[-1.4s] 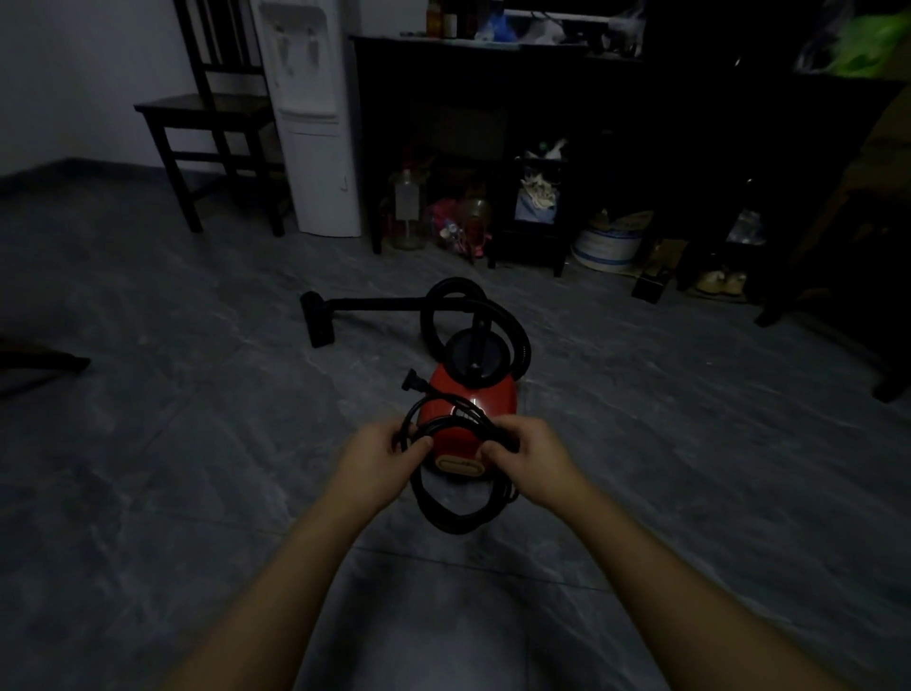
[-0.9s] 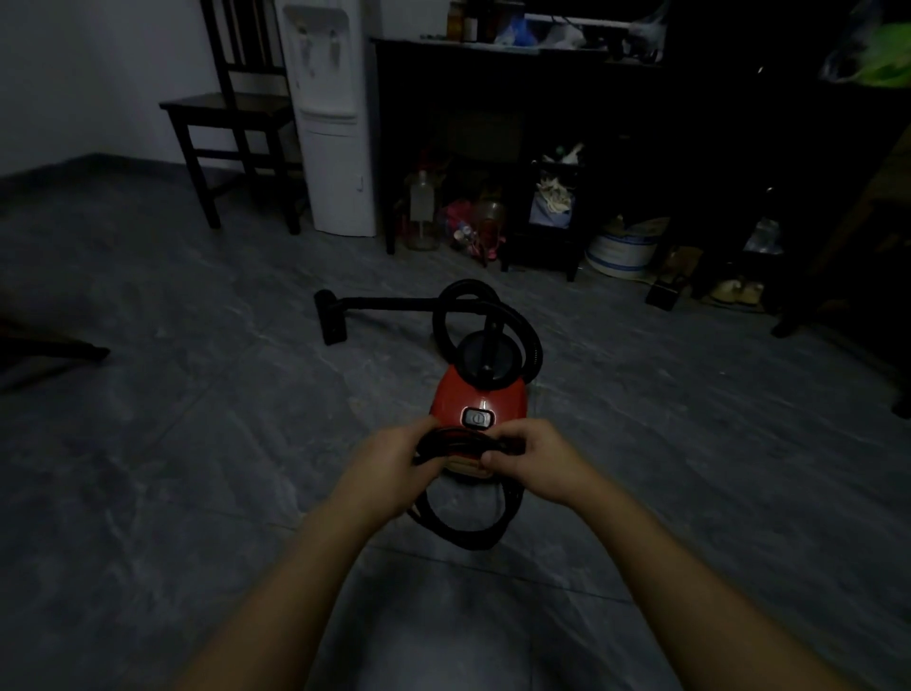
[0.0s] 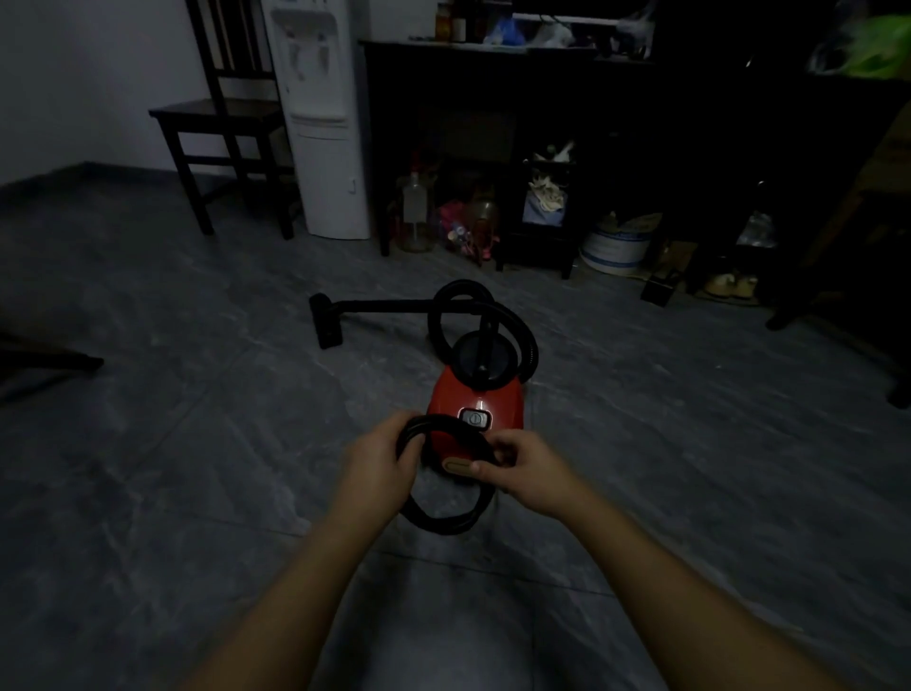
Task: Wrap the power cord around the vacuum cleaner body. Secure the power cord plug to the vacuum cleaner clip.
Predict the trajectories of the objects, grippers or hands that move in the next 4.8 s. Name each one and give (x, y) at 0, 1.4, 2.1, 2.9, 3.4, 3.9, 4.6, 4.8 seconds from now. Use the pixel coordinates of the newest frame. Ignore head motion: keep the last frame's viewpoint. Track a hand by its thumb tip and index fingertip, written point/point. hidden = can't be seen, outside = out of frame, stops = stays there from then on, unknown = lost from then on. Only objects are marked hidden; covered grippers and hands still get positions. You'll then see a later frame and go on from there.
black coiled power cord: (447, 474) (544, 474) (468, 454) (466, 446) (470, 472) (469, 472) (474, 481) (473, 481)
left hand: (420, 435)/(429, 426) (517, 453)/(513, 447) (452, 425)/(451, 428) (442, 431)/(441, 422) (448, 451)/(452, 437) (447, 449)/(449, 442) (453, 461)/(443, 466) (455, 461)/(447, 469)
right hand: (468, 465)/(470, 456) (551, 428)/(549, 430) (489, 432)/(483, 426) (486, 427)/(483, 427) (490, 458)/(493, 457) (488, 456)/(492, 464) (498, 463)/(501, 469) (498, 464)/(502, 467)

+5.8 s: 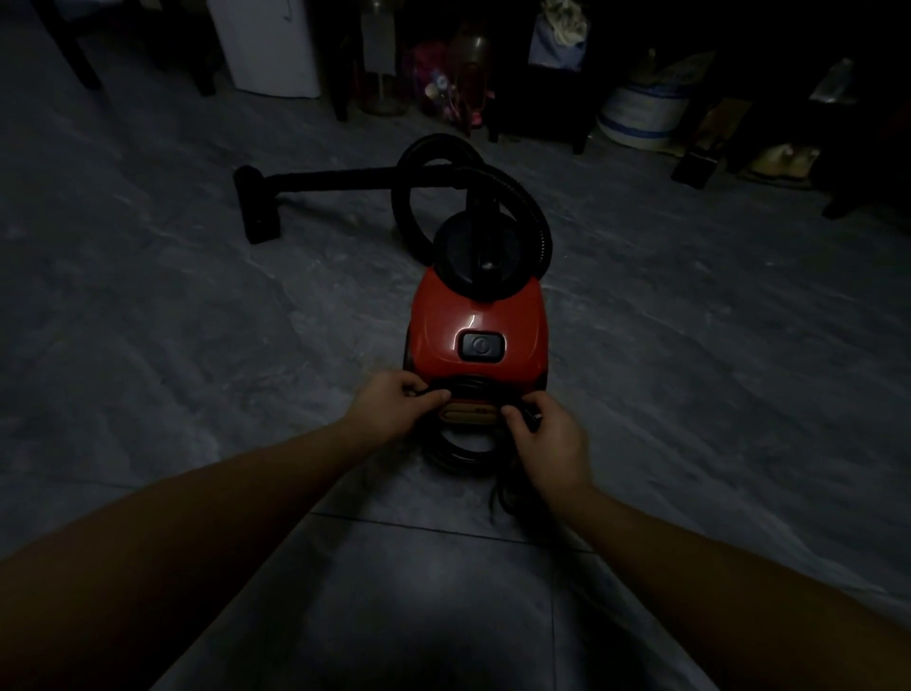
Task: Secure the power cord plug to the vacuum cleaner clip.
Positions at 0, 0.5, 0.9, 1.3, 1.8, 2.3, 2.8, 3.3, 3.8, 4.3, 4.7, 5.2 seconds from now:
left hand: (446, 392)/(428, 407) (446, 392)/(424, 411) (451, 391)/(430, 406) (452, 398)/(437, 403) (449, 394)/(424, 416) (451, 392)/(432, 414) (451, 394)/(431, 408) (455, 377)/(434, 403) (456, 379)/(433, 403) (446, 375)/(430, 405) (448, 374)/(434, 400) (444, 421)/(437, 409)
right hand: (508, 405)/(515, 405) (512, 406)/(512, 401) (515, 406)/(521, 404) (516, 405)/(523, 403) (519, 402)/(520, 398) (509, 386)/(514, 408) (503, 389)/(518, 405) (501, 386)/(516, 404) (495, 380)/(518, 400) (503, 378)/(518, 399) (496, 375)/(518, 396) (493, 397)/(525, 401)

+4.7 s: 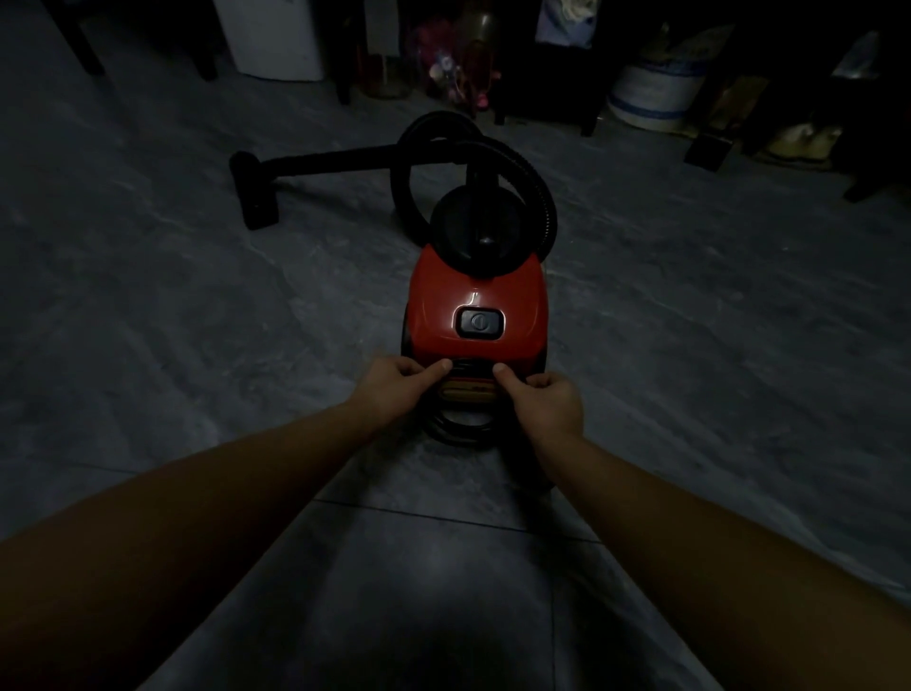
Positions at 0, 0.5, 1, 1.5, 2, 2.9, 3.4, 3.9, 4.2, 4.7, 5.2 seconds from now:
left hand: (447, 359)/(433, 386) (443, 407)/(436, 395) (427, 400)/(429, 387) (443, 395)/(432, 382) (441, 403)/(430, 376) (446, 389)/(429, 391) (438, 383)/(425, 377) (437, 385)/(422, 370) (435, 383)/(443, 361) (438, 387)/(454, 360) (440, 380)/(447, 359)
right hand: (496, 360)/(520, 382) (492, 382)/(526, 387) (463, 379)/(523, 376) (496, 366)/(523, 387) (505, 374)/(520, 387) (507, 380)/(508, 383) (506, 371)/(511, 378) (505, 371)/(517, 384) (508, 377)/(505, 375) (503, 376)/(500, 373) (500, 380)/(501, 369)

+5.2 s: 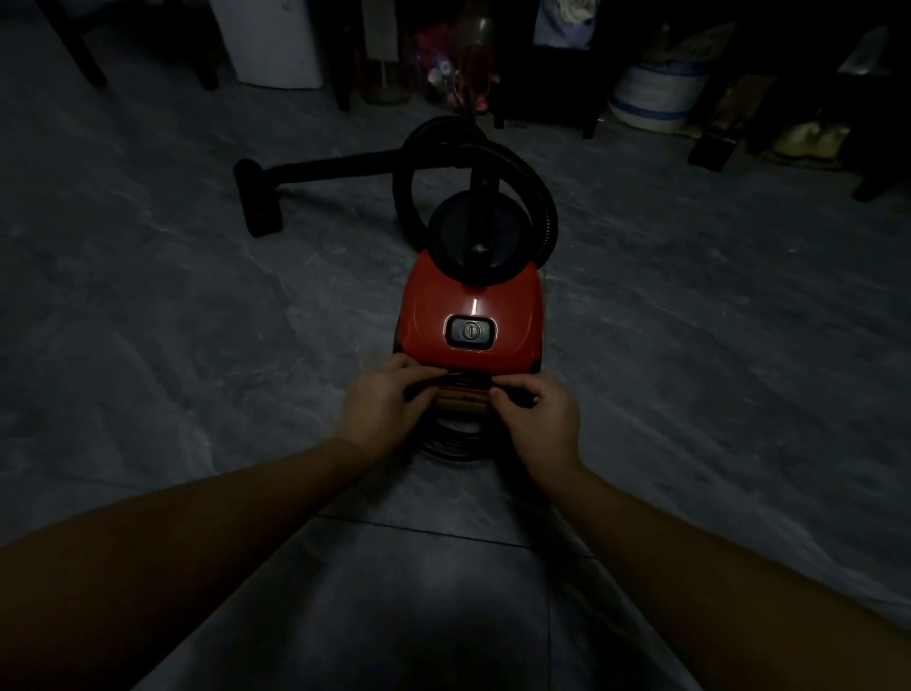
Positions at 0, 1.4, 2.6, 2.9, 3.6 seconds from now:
right hand: (494, 390)/(495, 380) (493, 387)/(493, 380) (503, 380)/(507, 372) (507, 383)/(511, 370) (504, 417)/(511, 379)

